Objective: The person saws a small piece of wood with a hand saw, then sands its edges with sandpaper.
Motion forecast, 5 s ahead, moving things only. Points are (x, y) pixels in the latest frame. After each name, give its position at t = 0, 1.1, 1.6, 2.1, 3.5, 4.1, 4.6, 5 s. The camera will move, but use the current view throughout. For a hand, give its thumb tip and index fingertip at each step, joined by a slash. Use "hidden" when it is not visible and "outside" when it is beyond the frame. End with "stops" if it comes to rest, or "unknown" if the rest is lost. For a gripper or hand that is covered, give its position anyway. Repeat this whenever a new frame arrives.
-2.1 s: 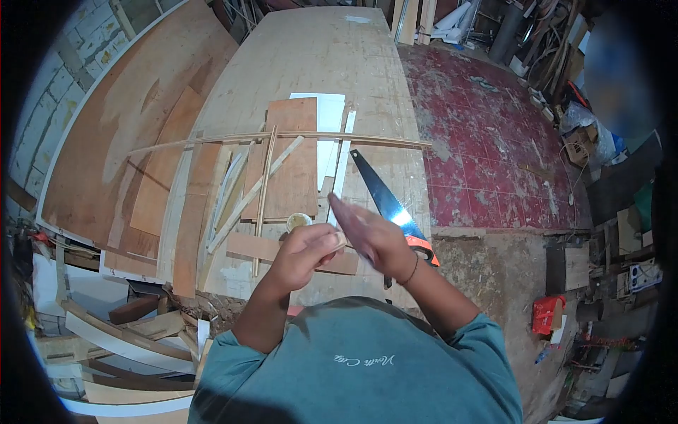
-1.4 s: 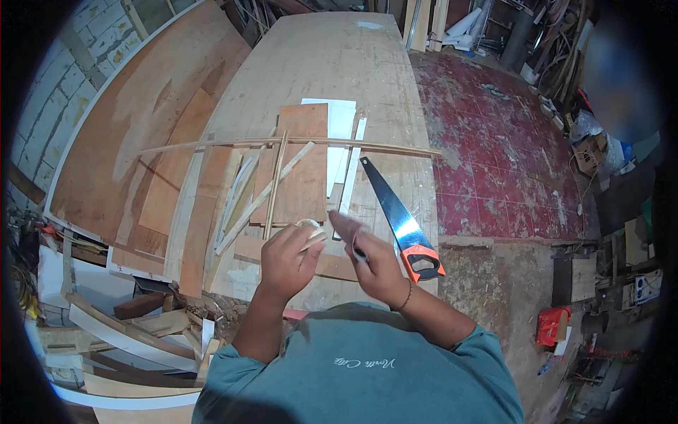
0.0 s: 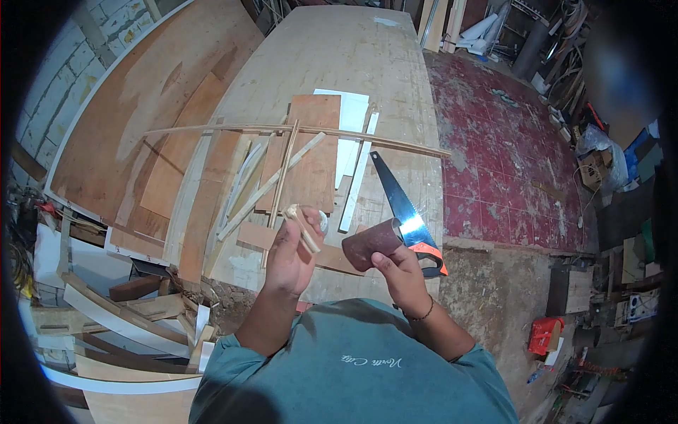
folded reddish-brown sandpaper: (371, 244) (370, 243) (355, 249) (397, 228) (385, 264) (389, 271) (405, 259) (403, 256)
small narrow wood piece: (303, 230) hidden (317, 220) (264, 233) (289, 220) (304, 195) stops
flat reddish plywood strip: (316, 252) (316, 252) (316, 252) (316, 252) (316, 252) (316, 252) (297, 248) (310, 278)
left hand: (289, 221)/(311, 209) (366, 258)/(362, 252) (330, 234)/(334, 234) (258, 222)/(269, 226) (287, 226)/(289, 220) (293, 219)/(286, 209) (303, 263)/(311, 243) (311, 292)/(320, 269)
right hand: (374, 256)/(364, 246) (367, 259)/(363, 237) (367, 263)/(353, 246) (392, 237)/(392, 228) (381, 259)/(390, 253) (385, 268)/(393, 262) (401, 257)/(404, 251) (399, 254)/(402, 249)

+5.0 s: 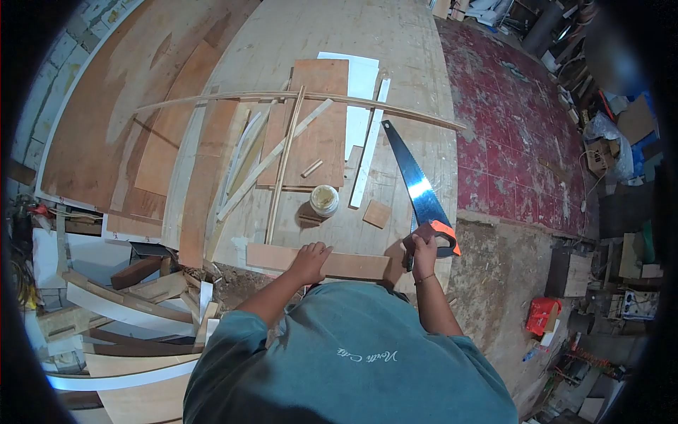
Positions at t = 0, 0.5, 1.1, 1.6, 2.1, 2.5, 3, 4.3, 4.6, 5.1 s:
folded reddish-brown sandpaper: (420, 237) (412, 242) (402, 231) (290, 248) (256, 263) (259, 246) (340, 237) (391, 277) (390, 274) (388, 297)
small plywood block: (309, 215) (308, 214) (297, 232) (251, 256) (238, 249) (257, 254) (240, 252) (364, 252) (371, 246) (370, 257)
flat reddish plywood strip: (321, 262) (330, 281) stops
left hand: (322, 275)/(331, 250) (313, 228)/(308, 216) (292, 235)/(299, 221) (238, 267)/(255, 230) (238, 272)/(229, 228) (256, 275)/(245, 238) (222, 265)/(230, 226) (356, 252)/(359, 216) (377, 286)/(369, 220) (373, 298)/(363, 224)
right hand: (415, 235)/(419, 230) (408, 240)/(413, 233) (398, 234)/(403, 222) (294, 268)/(289, 245) (265, 284)/(238, 259) (266, 277)/(242, 251) (339, 270)/(336, 241) (398, 287)/(386, 270) (400, 286)/(387, 267) (384, 304)/(380, 282)

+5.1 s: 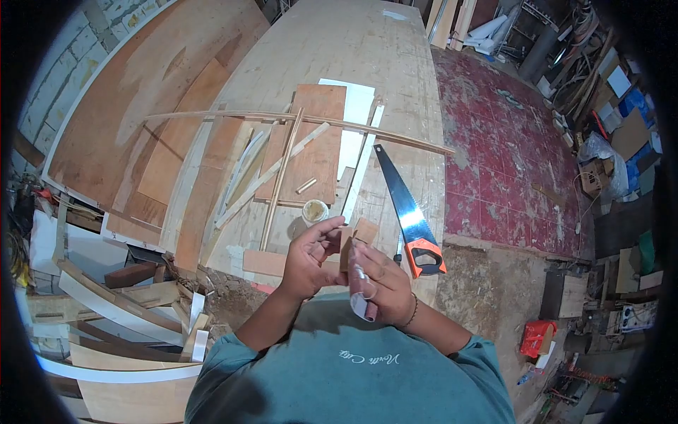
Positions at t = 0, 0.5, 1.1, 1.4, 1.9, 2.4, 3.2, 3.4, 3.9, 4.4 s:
folded reddish-brown sandpaper: (360, 284) (382, 227) (338, 277) (344, 266) (338, 247) (357, 240) (353, 233) (343, 279) (357, 261) (362, 227)
small plywood block: (345, 249) (334, 250) (329, 250) (331, 253) (325, 245) (315, 229) (322, 265) (320, 259) (329, 263) (301, 245)
left hand: (345, 282)/(341, 222) (332, 285)/(334, 223) (334, 276)/(336, 224) (331, 283)/(324, 222) (325, 277)/(308, 215) (294, 248)/(315, 212) (317, 302)/(320, 237) (321, 294)/(316, 238) (324, 301)/(327, 244) (281, 259)/(311, 221)
right hand: (356, 292)/(352, 269) (374, 242)/(370, 221) (345, 267)/(337, 242) (349, 263)/(340, 246) (344, 253)/(333, 232) (360, 253)/(350, 242) (345, 254)/(339, 231) (342, 298)/(335, 278) (344, 272)/(339, 249) (358, 243)/(350, 223)

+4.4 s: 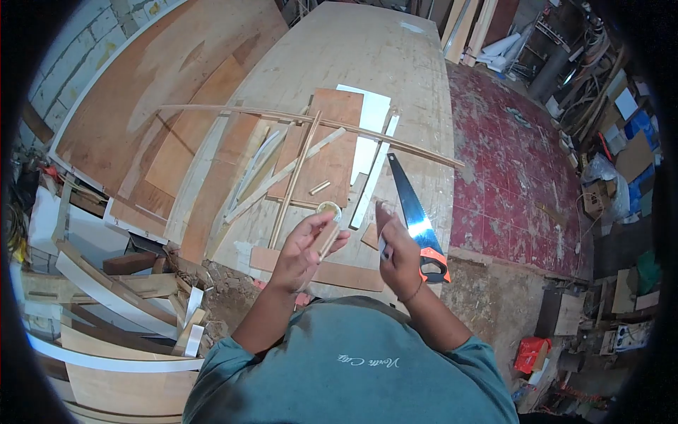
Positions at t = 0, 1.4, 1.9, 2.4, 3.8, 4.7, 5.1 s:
folded reddish-brown sandpaper: (382, 228) (370, 276) (366, 289) (411, 222) (373, 232) (400, 224) (354, 272)
small plywood block: (326, 240) (358, 239) (350, 244) (339, 240) (349, 245) (342, 243) (346, 236)
left hand: (309, 252)/(336, 218) (347, 263)/(357, 216) (354, 273)/(358, 220) (328, 270)/(347, 214) (346, 267)/(353, 219) (336, 271)/(346, 215) (338, 263)/(353, 215)
right hand: (377, 243)/(372, 223) (357, 282)/(360, 261) (356, 295)/(354, 275) (406, 230)/(404, 214) (368, 249)/(370, 232) (397, 234)/(393, 221) (363, 268)/(355, 245)

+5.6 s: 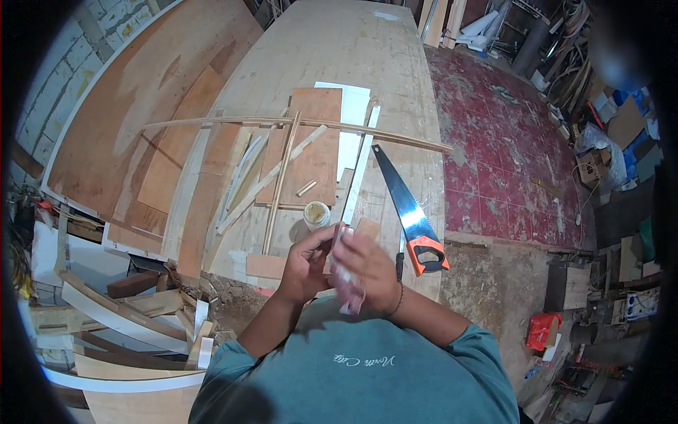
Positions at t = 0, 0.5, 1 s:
folded reddish-brown sandpaper: (347, 280) (355, 260) (339, 275)
left hand: (342, 286)/(342, 227) (337, 277)/(331, 223) (336, 281)/(319, 221)
right hand: (343, 279)/(336, 253) (356, 267)/(348, 243) (349, 270)/(338, 255)

